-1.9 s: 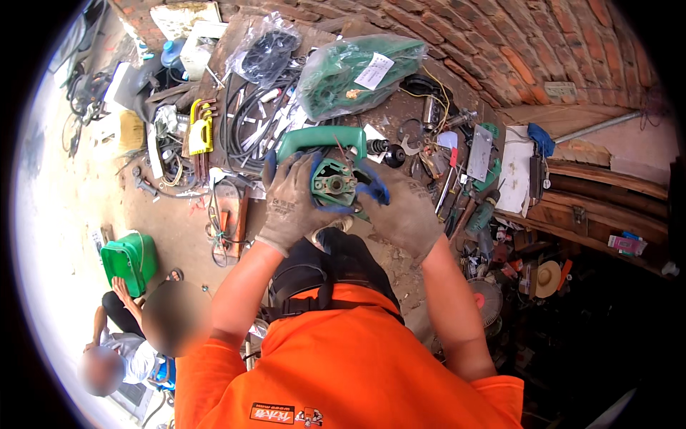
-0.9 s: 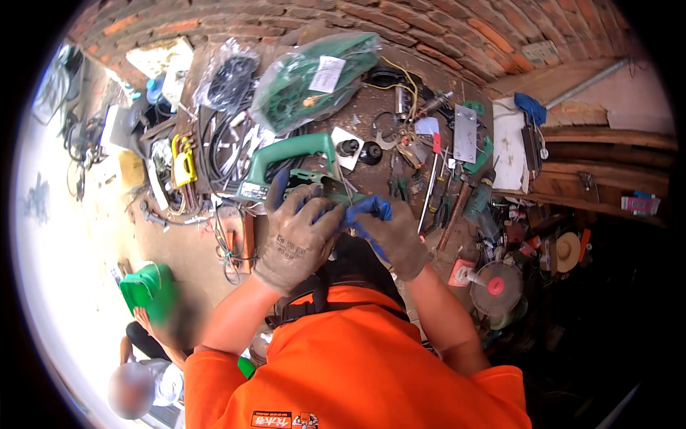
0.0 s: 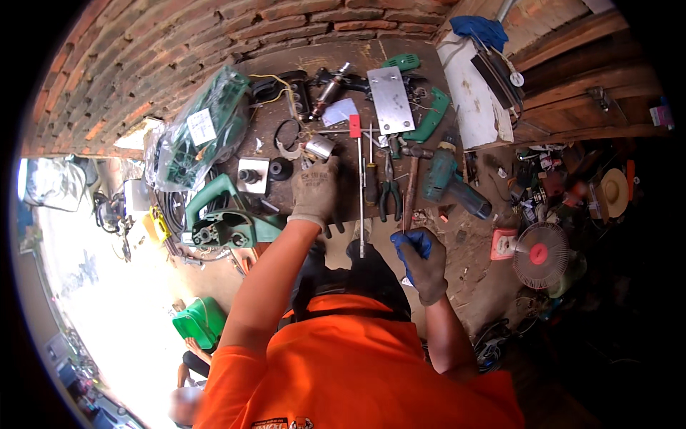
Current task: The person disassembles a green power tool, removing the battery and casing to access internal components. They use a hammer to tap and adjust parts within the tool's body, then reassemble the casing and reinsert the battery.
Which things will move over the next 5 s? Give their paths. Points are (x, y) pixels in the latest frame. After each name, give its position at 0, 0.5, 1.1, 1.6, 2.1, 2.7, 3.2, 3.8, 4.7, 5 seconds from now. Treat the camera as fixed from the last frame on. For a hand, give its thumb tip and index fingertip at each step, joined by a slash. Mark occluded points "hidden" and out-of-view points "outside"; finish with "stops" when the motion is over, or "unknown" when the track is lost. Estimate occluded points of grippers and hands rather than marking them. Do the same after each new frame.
thin metal hex key: (336, 218) (393, 213) hidden hidden (196, 239) hidden hidden hidden (210, 252) (211, 251)
left hand: (336, 176)/(336, 168) (309, 225)/(300, 200) (239, 291)/(228, 272) (195, 261)/(190, 247) (194, 246)/(192, 235) (192, 244)/(195, 231) (192, 239)/(197, 227) (199, 252)/(199, 240) (230, 267)/(218, 249) (219, 259)/(191, 227)
right hand: (397, 240)/(398, 240) (399, 240)/(401, 231) (233, 283)/(237, 295) (221, 257)/(223, 228) (234, 248)/(226, 210) (235, 247)/(225, 210) (233, 246)/(225, 209) (234, 247)/(227, 210) (228, 243)/(228, 205) (224, 257)/(207, 223)

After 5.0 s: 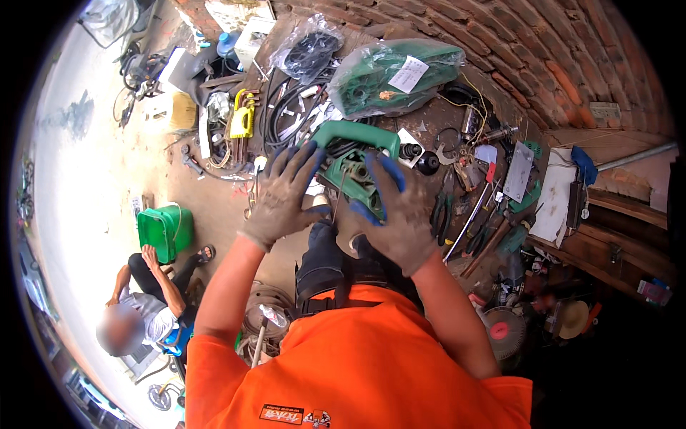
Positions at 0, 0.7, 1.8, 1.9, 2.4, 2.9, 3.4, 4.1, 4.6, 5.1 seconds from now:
green power tool housing: (354, 166) (362, 171) (359, 170) (358, 177) (351, 166) (359, 170) (359, 160) (366, 169) stops
thin metal hex key: (339, 197) hidden (358, 156) hidden hidden hidden hidden (394, 190) (383, 193) (372, 196)
left hand: (319, 205)/(320, 152) (347, 196)/(355, 150) (337, 190)/(317, 143) (338, 189)/(314, 143) (337, 191)/(319, 149) (339, 195)/(320, 150) (335, 191)/(319, 151) (340, 195)/(327, 157) stops
right hand: (351, 213)/(360, 167) (385, 222)/(393, 211) (351, 130)/(365, 132) (331, 140)/(344, 137) (326, 153)/(339, 143) (378, 221)/(394, 209) (312, 165)/(322, 150) (411, 197)/(423, 187) (309, 200)/(322, 190) (415, 188)/(426, 184)

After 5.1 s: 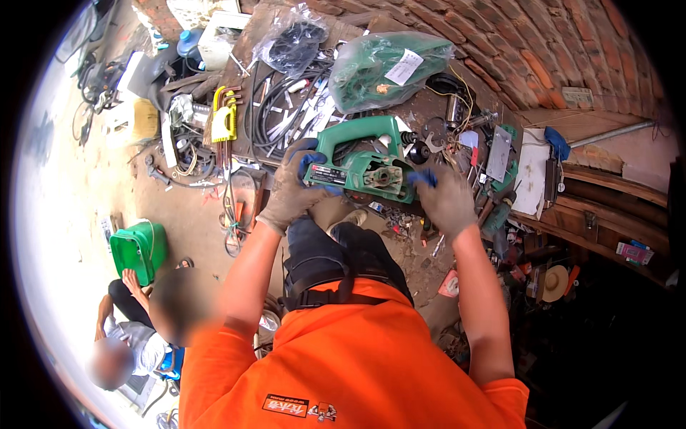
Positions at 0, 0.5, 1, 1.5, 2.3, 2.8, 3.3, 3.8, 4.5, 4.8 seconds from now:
green power tool housing: (367, 166) (370, 168) (348, 163) (360, 163) (362, 162) (357, 154) (355, 152) (354, 157) (354, 156) (362, 162)
thin metal hex key: (375, 191) (364, 195) (376, 181) (387, 167) hidden hidden hidden hidden hidden (384, 183)
right hand: (413, 180)/(422, 175) (337, 234)/(343, 217) (352, 161)/(361, 153) (405, 179)/(407, 173) (371, 216)/(371, 200) (361, 192)/(356, 178) (367, 183)/(354, 158) (383, 177)/(386, 167) (374, 173)/(361, 154) (401, 200)/(402, 187)

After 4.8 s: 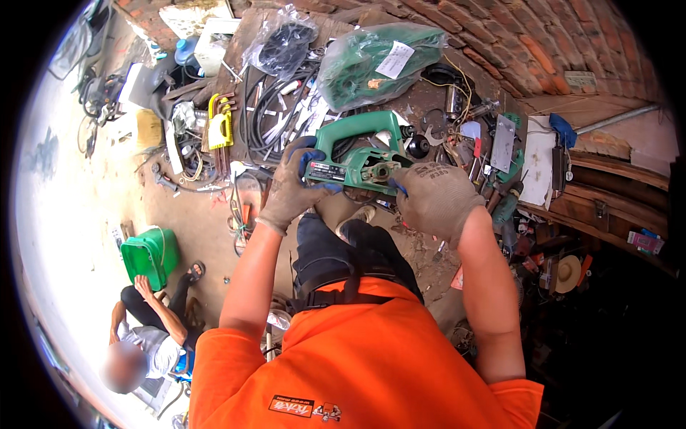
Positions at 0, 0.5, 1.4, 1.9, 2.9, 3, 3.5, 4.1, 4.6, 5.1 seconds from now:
green power tool housing: (361, 159) (360, 147) (361, 151) (368, 161) (367, 163) (364, 160) (365, 163) (413, 195) (409, 188) (419, 181)
thin metal hex key: (382, 180) hidden hidden (484, 183) hidden hidden hidden hidden hidden hidden
left hand: (336, 189)/(321, 154) (361, 190)/(361, 163) (348, 174)/(344, 162) (457, 178)/(459, 171) (339, 195)/(328, 137) (335, 191)/(329, 135) (340, 194)/(346, 149) (380, 232)/(373, 184) (371, 225)/(375, 176) (399, 192)/(411, 171)
right hand: (400, 197)/(401, 184) (384, 183)/(382, 158) (415, 193)/(418, 177) (487, 193)/(480, 194) (425, 234)/(428, 241) (425, 230)/(423, 239) (431, 229)/(428, 235) (479, 234)/(471, 200) (468, 221)/(471, 179) (461, 202)/(465, 185)

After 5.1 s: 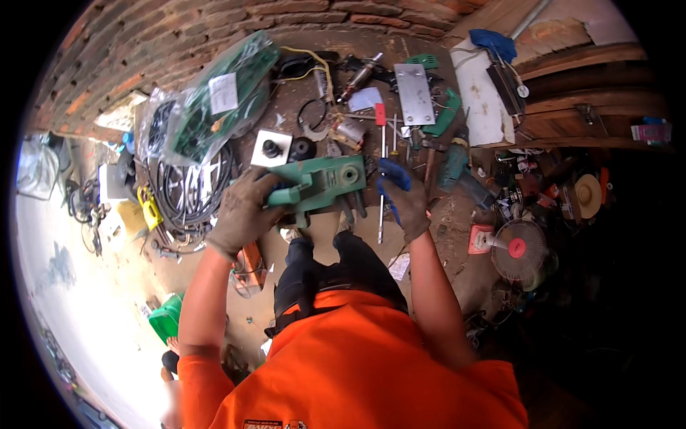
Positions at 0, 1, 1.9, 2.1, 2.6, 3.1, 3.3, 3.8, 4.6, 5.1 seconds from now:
green power tool housing: (313, 184) (295, 190) stops
wooden-handled hammer: (431, 169) (431, 169) (431, 169) (431, 169) (431, 169) (427, 172) (429, 170) (458, 219) (454, 229) (428, 231)
yellow and black screwdriver: (394, 156) (379, 234) (337, 213) (333, 214) stops
left hand: (282, 208)/(283, 184) (296, 249)/(284, 241) (313, 220)/(302, 211) (318, 213)/(327, 207) (318, 210)/(328, 207) (316, 213)/(326, 207) (319, 212)/(329, 206) (318, 212)/(329, 208) (315, 212)/(327, 208) (312, 212)/(323, 210)
right hand: (384, 181)/(386, 160) (387, 244)/(384, 229) (359, 222)/(351, 202) (355, 226)/(346, 205) (351, 221)/(344, 202) (415, 203)/(435, 178) (415, 201)/(433, 178) (447, 240)/(433, 231) (425, 249)/(417, 243) (418, 252)/(411, 248)

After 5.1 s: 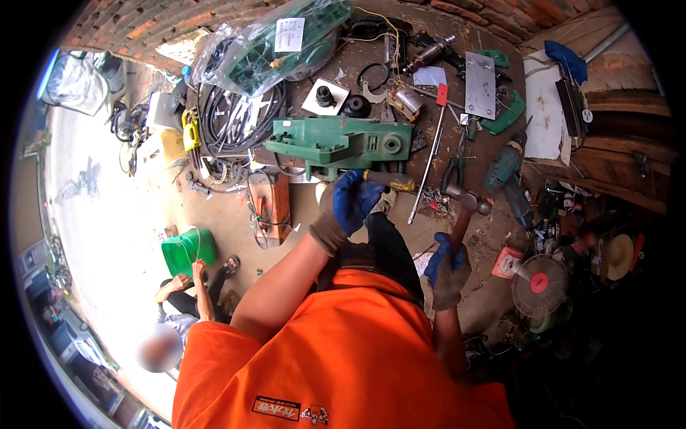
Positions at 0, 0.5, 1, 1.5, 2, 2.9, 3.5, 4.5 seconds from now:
wooden-handled hammer: (461, 225) (446, 219) (454, 225) (432, 215) (429, 215) (414, 155) (405, 160) (441, 161)
yellow and black screwdriver: (370, 176) (367, 176) (367, 176) (364, 175) (363, 174) (365, 174) (369, 175) (397, 177)
left hand: (350, 173)/(361, 174) (348, 172)/(359, 173) (349, 173)/(358, 174) (347, 172)/(359, 172) (348, 172)/(362, 171) (312, 191)/(318, 188) (304, 170)/(307, 155) (284, 167)/(290, 161)
right hand: (446, 244)/(439, 238) (431, 241)/(425, 237) (434, 241)/(430, 235) (423, 236)/(418, 234) (419, 236)/(416, 235) (390, 183)/(401, 166) (389, 186)/(398, 173) (418, 189)/(427, 174)

